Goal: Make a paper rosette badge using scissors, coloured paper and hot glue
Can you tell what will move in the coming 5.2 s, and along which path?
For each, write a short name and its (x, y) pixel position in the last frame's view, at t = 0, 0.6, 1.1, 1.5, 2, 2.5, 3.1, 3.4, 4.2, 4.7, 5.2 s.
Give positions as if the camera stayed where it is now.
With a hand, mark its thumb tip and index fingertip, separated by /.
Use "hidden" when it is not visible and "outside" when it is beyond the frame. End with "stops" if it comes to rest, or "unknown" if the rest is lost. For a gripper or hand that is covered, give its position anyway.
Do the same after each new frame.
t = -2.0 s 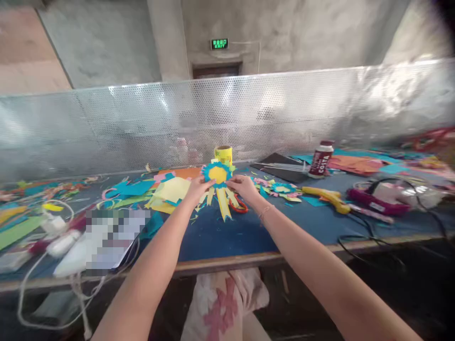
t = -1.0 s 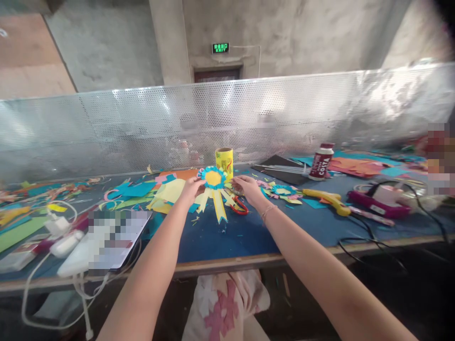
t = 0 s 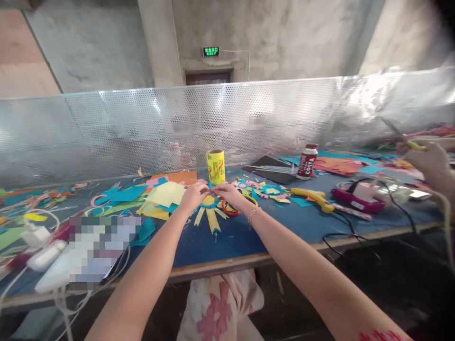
left hand: (213, 192)/(211, 192) (210, 192)/(210, 197) (212, 193)/(211, 200) (210, 193)/(210, 198) (194, 183)/(196, 188) (184, 188)/(184, 194) (188, 187)/(186, 194) (183, 186)/(184, 188) (176, 191)/(172, 182) (177, 181)/(177, 181) (176, 181)/(179, 180)
right hand: (212, 192)/(210, 193) (213, 195)/(210, 196) (218, 198)/(212, 198) (216, 197)/(213, 197) (221, 187)/(220, 189) (233, 184)/(230, 187) (229, 190)/(228, 192) (227, 195)/(226, 196) (229, 203)/(234, 193) (230, 204)/(232, 194) (229, 204)/(231, 195)

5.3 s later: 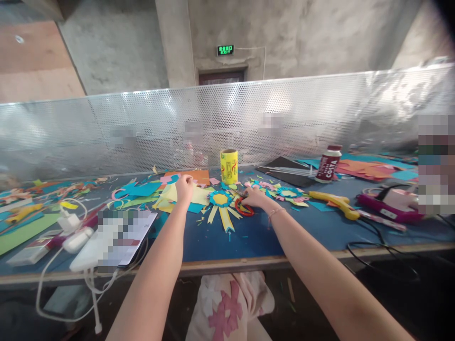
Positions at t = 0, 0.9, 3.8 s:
red and yellow handled scissors: (242, 205) (241, 203) (246, 183)
left hand: (191, 178)/(193, 178) (191, 188)/(193, 186) (164, 168)/(161, 169)
right hand: (242, 204)/(243, 195) (242, 202)/(245, 195) (248, 187)/(244, 177)

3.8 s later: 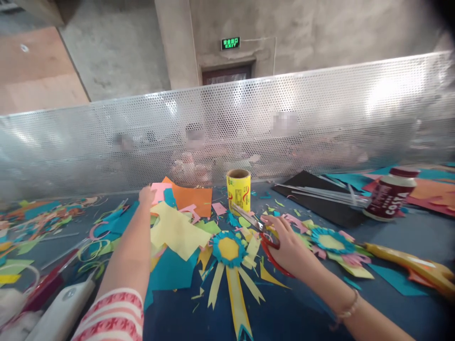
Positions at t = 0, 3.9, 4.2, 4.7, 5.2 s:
red and yellow handled scissors: (264, 234) (262, 259) stops
pink paper sheet: (159, 192) (204, 211) (206, 209) (215, 212) (217, 213)
left hand: (156, 190)/(153, 191) (194, 216)/(191, 214) (202, 223)/(192, 210) (215, 229)/(203, 216) (218, 230)/(205, 215)
right hand: (268, 237)/(261, 219) (249, 265)/(246, 242) (248, 263)/(247, 245) (249, 263)/(249, 250) (251, 262)/(252, 253)

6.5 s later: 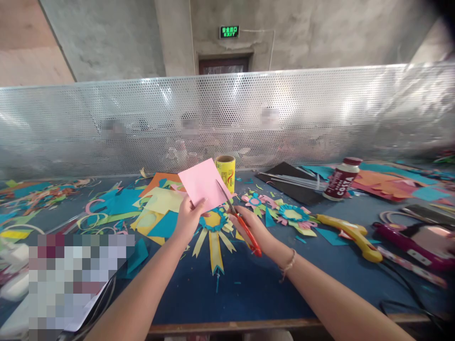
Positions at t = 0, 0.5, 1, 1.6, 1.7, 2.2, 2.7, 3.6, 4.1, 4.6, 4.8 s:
red and yellow handled scissors: (237, 213) (236, 213) (240, 213) (241, 215) (241, 215) (241, 217) (244, 215) (246, 215) stops
pink paper sheet: (203, 187) (205, 187) (211, 190) (212, 192) (212, 192) (216, 195) (219, 197) (222, 201) (223, 202) (227, 207) (227, 207)
left hand: (207, 198)/(203, 194) (208, 198)/(205, 205) (213, 202)/(208, 214) (212, 201)/(208, 215) (213, 201)/(209, 217) (218, 205)/(212, 224) (221, 207)/(214, 225) (224, 211)/(214, 231) (226, 213)/(217, 232) (227, 217)/(221, 233) (227, 218)/(222, 231)
right hand: (229, 215)/(231, 219) (228, 218)/(229, 218) (230, 220)/(230, 219) (232, 211)/(237, 224) (232, 211)/(236, 223) (229, 217)/(231, 219) (233, 211)/(239, 222) (232, 213)/(237, 219) (233, 214)/(232, 216) (236, 205)/(234, 214) (236, 208)/(231, 212)

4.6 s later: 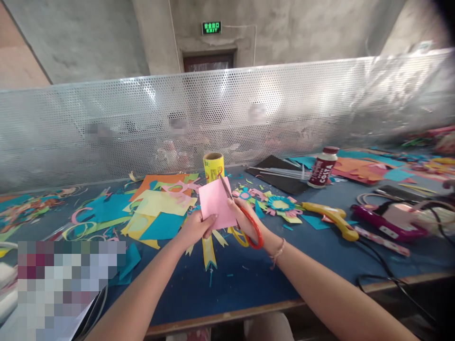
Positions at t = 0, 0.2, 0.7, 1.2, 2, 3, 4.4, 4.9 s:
red and yellow handled scissors: (237, 207) (235, 207) (242, 203) (239, 221) (240, 228) (238, 234) stops
pink paper sheet: (216, 204) (216, 204) (219, 210) (173, 189) (179, 204) stops
left hand: (217, 213)/(212, 229) (217, 214)/(214, 227) (221, 220)/(217, 229) (186, 200)/(183, 198) (206, 205)/(203, 202) (215, 212)/(215, 207) (204, 212)/(205, 211) (205, 213)/(208, 213)
right hand: (225, 201)/(224, 209) (225, 204)/(220, 208) (233, 193)/(234, 208) (232, 215)/(230, 207) (241, 226)/(235, 224) (225, 207)/(223, 211) (243, 197)/(240, 199) (230, 207)/(229, 198)

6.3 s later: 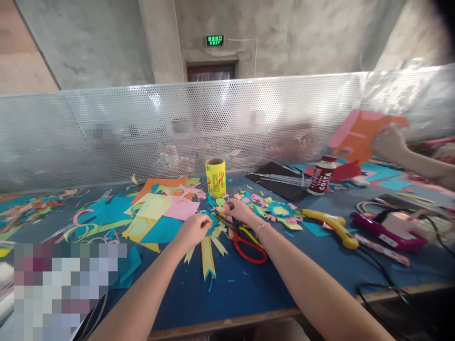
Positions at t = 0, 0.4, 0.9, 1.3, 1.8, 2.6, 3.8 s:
narrow pink paper strip: (230, 221) (236, 198) (210, 208) (202, 214) (202, 210) (200, 207) (197, 213)
left hand: (208, 224)/(212, 227) (209, 220)/(212, 220) (219, 218)/(215, 220) (209, 213)/(209, 210) (204, 212)/(207, 206) (208, 210)/(205, 204) (208, 209)/(204, 209)
right hand: (227, 212)/(225, 207) (236, 186)/(237, 187) (219, 203)/(215, 201) (214, 211)/(206, 212) (214, 211)/(204, 211) (208, 212)/(213, 213) (291, 208)/(300, 215)

